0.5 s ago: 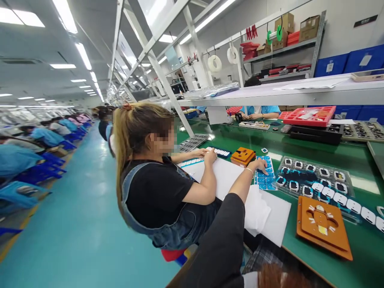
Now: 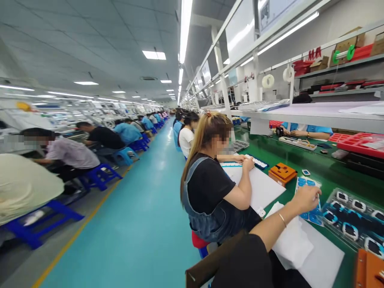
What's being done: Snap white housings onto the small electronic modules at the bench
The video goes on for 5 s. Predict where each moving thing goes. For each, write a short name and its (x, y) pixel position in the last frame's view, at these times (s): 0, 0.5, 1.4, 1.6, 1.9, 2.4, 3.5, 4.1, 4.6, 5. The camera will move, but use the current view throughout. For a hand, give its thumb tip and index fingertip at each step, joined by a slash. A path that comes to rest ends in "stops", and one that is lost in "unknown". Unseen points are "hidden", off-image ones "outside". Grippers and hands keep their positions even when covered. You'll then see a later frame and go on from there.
small dark module with blue film: hidden (358, 282) outside outside outside outside outside outside outside outside
left hand: (322, 204)/(323, 200) (343, 274)/(357, 286) outside outside outside outside outside outside outside outside

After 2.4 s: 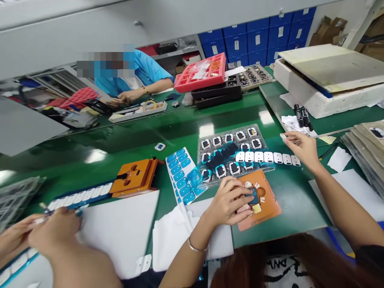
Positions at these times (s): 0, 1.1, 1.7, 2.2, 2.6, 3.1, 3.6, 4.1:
white square housing: (284, 138) (259, 182) (250, 192) (249, 192) (249, 193) (249, 193) (254, 194) (250, 196)
left hand: (253, 212)/(255, 201) (249, 222)/(255, 198) (254, 208)/(246, 181) (251, 204)/(247, 181) (250, 204)/(247, 182) (251, 206)/(247, 182) (257, 212)/(253, 182) (258, 215)/(250, 185)
right hand: (280, 140)/(281, 137) (266, 189)/(262, 180) (257, 197)/(253, 191) (256, 198)/(253, 191) (255, 200)/(250, 192) (256, 200)/(253, 193) (255, 203)/(252, 188) (256, 208)/(249, 187)

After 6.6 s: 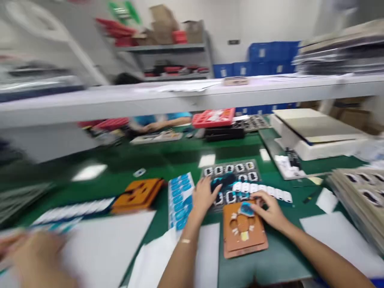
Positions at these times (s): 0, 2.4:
small dark module with blue film: (247, 210) (239, 217)
white square housing: (247, 211) (238, 220)
blue film strip with white pieces: (262, 190) (235, 182)
left hand: (222, 183)/(217, 175) (203, 203)/(211, 192)
right hand: (247, 204)/(247, 200) (241, 182)/(240, 182)

